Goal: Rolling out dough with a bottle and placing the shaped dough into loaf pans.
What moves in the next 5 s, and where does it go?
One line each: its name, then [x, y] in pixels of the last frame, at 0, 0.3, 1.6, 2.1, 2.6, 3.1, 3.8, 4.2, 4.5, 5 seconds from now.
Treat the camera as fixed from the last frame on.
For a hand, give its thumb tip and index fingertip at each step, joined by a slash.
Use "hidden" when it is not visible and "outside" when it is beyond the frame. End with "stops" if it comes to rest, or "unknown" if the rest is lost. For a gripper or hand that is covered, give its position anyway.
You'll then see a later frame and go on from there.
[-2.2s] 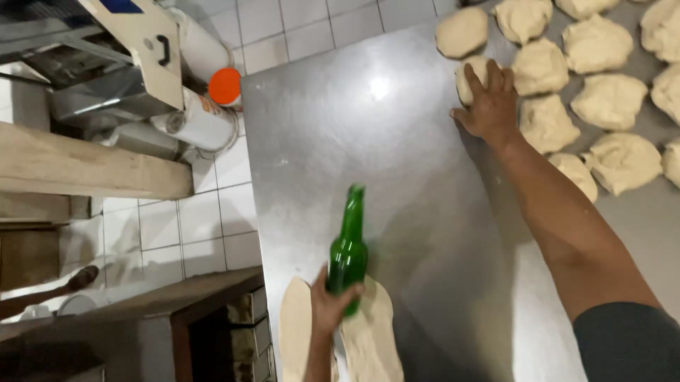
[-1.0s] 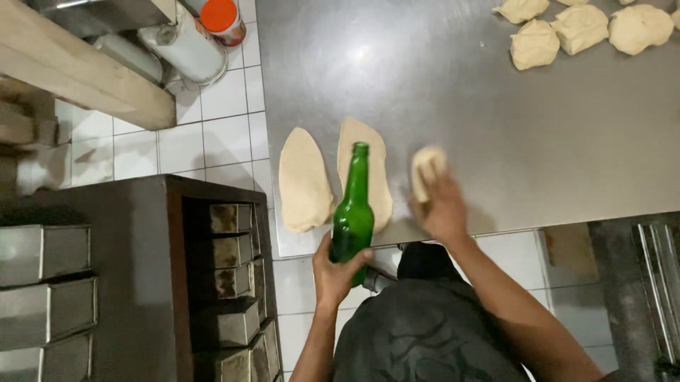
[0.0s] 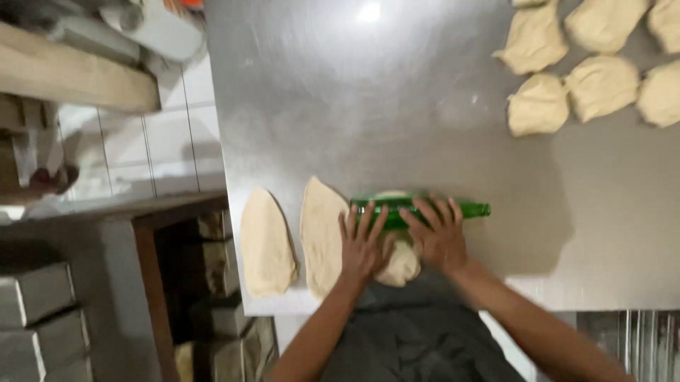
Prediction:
green glass bottle: [412, 212] [404, 151] [421, 165] [369, 229] [325, 281] [363, 326] [484, 244] [487, 212] [482, 159] [487, 319]
pale dough piece: [395, 242] [391, 228] [392, 247] stops
pale dough piece: outside outside outside outside [513, 75] [517, 299] [458, 260] [462, 242] [455, 234] [450, 238]
left hand: [392, 235]/[385, 210] [375, 139]/[363, 142] [408, 194]/[384, 154] unknown
right hand: [408, 226]/[402, 206] [395, 134]/[401, 145] [414, 119]/[419, 91] outside [584, 72]/[515, 51] [489, 323]/[514, 315] [479, 231]/[479, 221] [484, 217]/[484, 200] [477, 145]/[477, 145] [486, 335]/[486, 296]

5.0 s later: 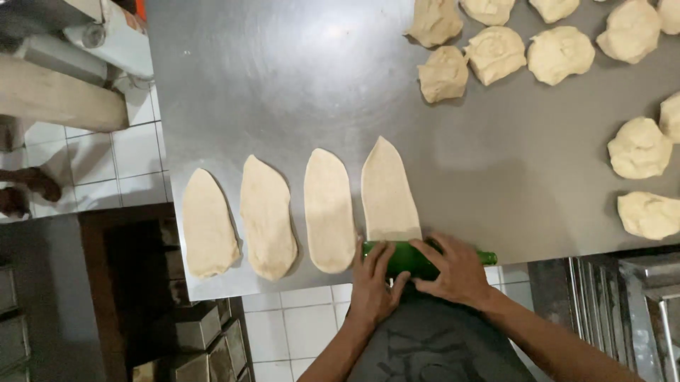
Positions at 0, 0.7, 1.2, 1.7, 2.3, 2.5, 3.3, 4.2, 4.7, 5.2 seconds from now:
green glass bottle: [416, 258] [385, 110] [314, 154] [164, 243] [72, 195] [104, 115] [163, 40] [190, 149] [183, 44] [140, 67]
pale dough piece: [442, 74] [442, 74] [443, 62] [352, 123] [144, 78] [168, 109] [178, 92] [193, 101] [187, 109] [185, 91]
pale dough piece: [433, 19] [433, 19] [433, 19] [433, 19] [433, 19] [433, 19] [433, 19] [433, 19] [433, 19] outside
left hand: [405, 268]/[392, 241] [372, 144]/[349, 104] [337, 184]/[311, 163] [190, 261]/[180, 247] [89, 218]/[80, 201] [111, 159]/[81, 126] [156, 46]/[148, 34] [181, 168]/[160, 144] [178, 68]/[144, 27] [138, 93]/[143, 93]
right hand: [419, 277]/[415, 237] [384, 77]/[387, 58] [425, 82]/[434, 45] [359, 120]/[332, 100] [115, 91]/[107, 60] [151, 104]/[170, 74] [154, 40]/[159, 30] [192, 169]/[184, 133] [179, 34]/[178, 11] [428, 16]/outside

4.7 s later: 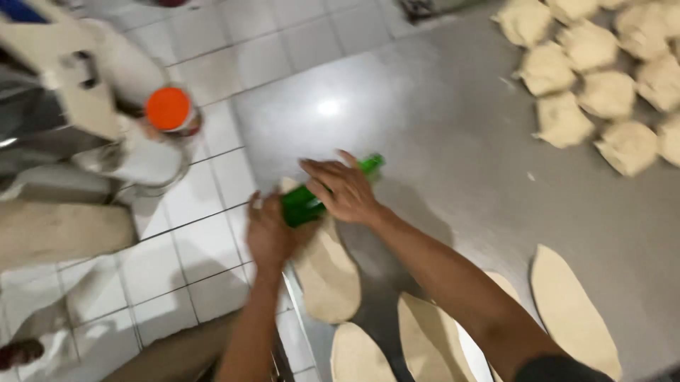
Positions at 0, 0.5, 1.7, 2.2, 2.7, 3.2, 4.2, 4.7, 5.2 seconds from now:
green glass bottle: [322, 195] [252, 220] [420, 237] [387, 170] [368, 125] [420, 254] [346, 147] [302, 364] [385, 296]
pale dough piece: [322, 260] [315, 240] stops
pale dough piece: [562, 119] [557, 107] [402, 242] [381, 220] [374, 201] [381, 205] [387, 214] stops
pale dough piece: [628, 146] [628, 146] [628, 146] [628, 146] [628, 146] [628, 146] [627, 137] [667, 215] [466, 209]
left hand: [319, 222]/[278, 186] [263, 255]/[251, 246] [408, 271]/[366, 241] [361, 162]/[350, 164] [346, 114]/[331, 116] [408, 270]/[385, 247] [361, 180]/[336, 167] outside/[310, 360] [422, 346]/[384, 319]
right hand: [317, 186]/[310, 162] [546, 123]/[576, 89] [444, 236]/[449, 210] [372, 155]/[370, 155] [361, 101]/[361, 108] [425, 275]/[416, 243] [596, 139]/[646, 119] outside/[656, 182] [455, 240]/[473, 194]

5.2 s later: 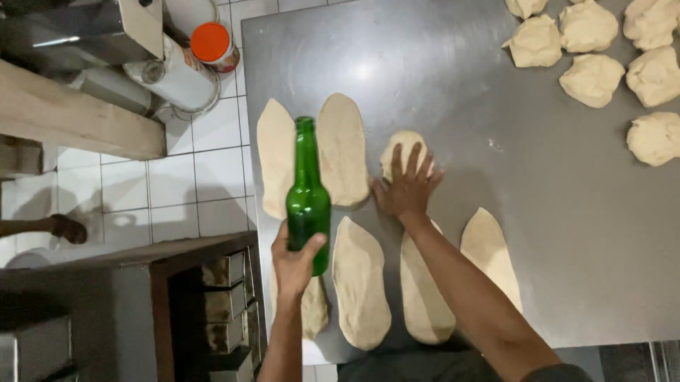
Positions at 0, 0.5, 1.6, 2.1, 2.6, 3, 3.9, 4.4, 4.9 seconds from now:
green glass bottle: [307, 202] [430, 153] [427, 118] [432, 188] [411, 66] [364, 93] [504, 150] [486, 100] [477, 47]
pale dough piece: [406, 157] [409, 149] [403, 127] [403, 140] stops
pale dough piece: [534, 41] [534, 41] [534, 41] [534, 41] [534, 41] [531, 47] [491, 150] [471, 138] [465, 123]
left hand: [324, 244]/[305, 224] [410, 145]/[410, 124] [400, 92]/[378, 85] [411, 194]/[402, 170] [402, 92]/[378, 67] [380, 120]/[362, 109] [492, 171]/[473, 135] [471, 68]/[456, 81] [457, 29]/[436, 44]
right hand: [385, 177]/[407, 139] [425, 141]/[421, 130] [417, 104]/[421, 101] [435, 203]/[427, 164] [445, 39]/[459, 9] [528, 57]/[534, 36] [530, 158]/[535, 139] [482, 69]/[483, 74] [466, 26]/[468, 37]

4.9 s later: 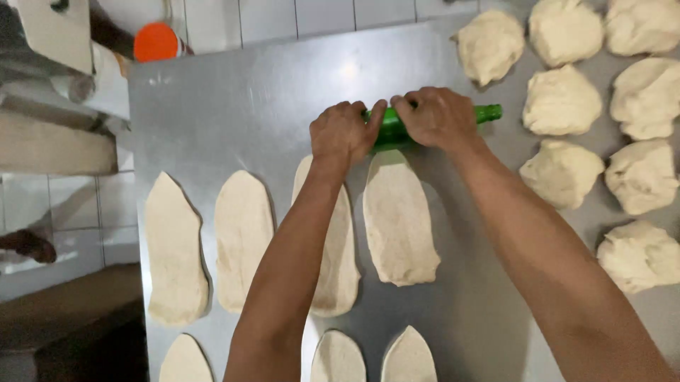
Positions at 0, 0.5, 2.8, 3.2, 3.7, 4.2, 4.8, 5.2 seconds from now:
green glass bottle: [420, 122] [436, 302] hidden outside stops
pale dough piece: [409, 358] [409, 358] [414, 376] outside outside outside outside [411, 365]
pale dough piece: [399, 216] [403, 232] [397, 226] stops
left hand: [385, 109]/[365, 117] [423, 319]/[410, 282] outside outside outside outside [402, 372]/[403, 355] [395, 343]/[401, 336]
right hand: [401, 100]/[408, 108] [426, 330]/[431, 292] outside outside outside outside/[429, 375] [419, 340]/[423, 322] [422, 326]/[418, 326]

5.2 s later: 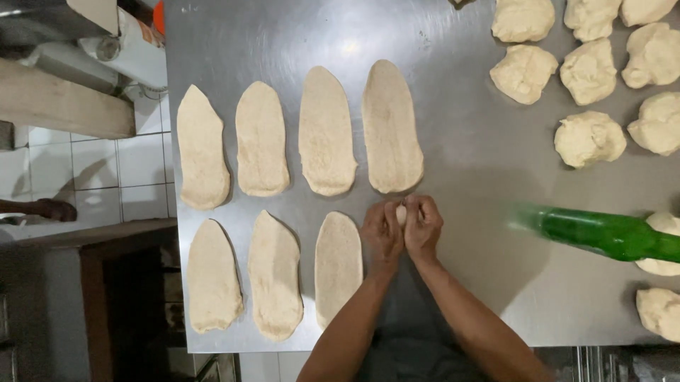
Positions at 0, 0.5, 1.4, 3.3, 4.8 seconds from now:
pale dough piece: [401, 214] [404, 238] [406, 216] hidden hidden
pale dough piece: [391, 127] [391, 127] [388, 97] outside outside
left hand: [388, 210]/[394, 208] [402, 240]/[392, 202] [389, 98]/[381, 82] outside outside
right hand: [411, 205]/[408, 209] [412, 220]/[403, 200] [404, 98]/[402, 81] [176, 334]/[166, 315] outside

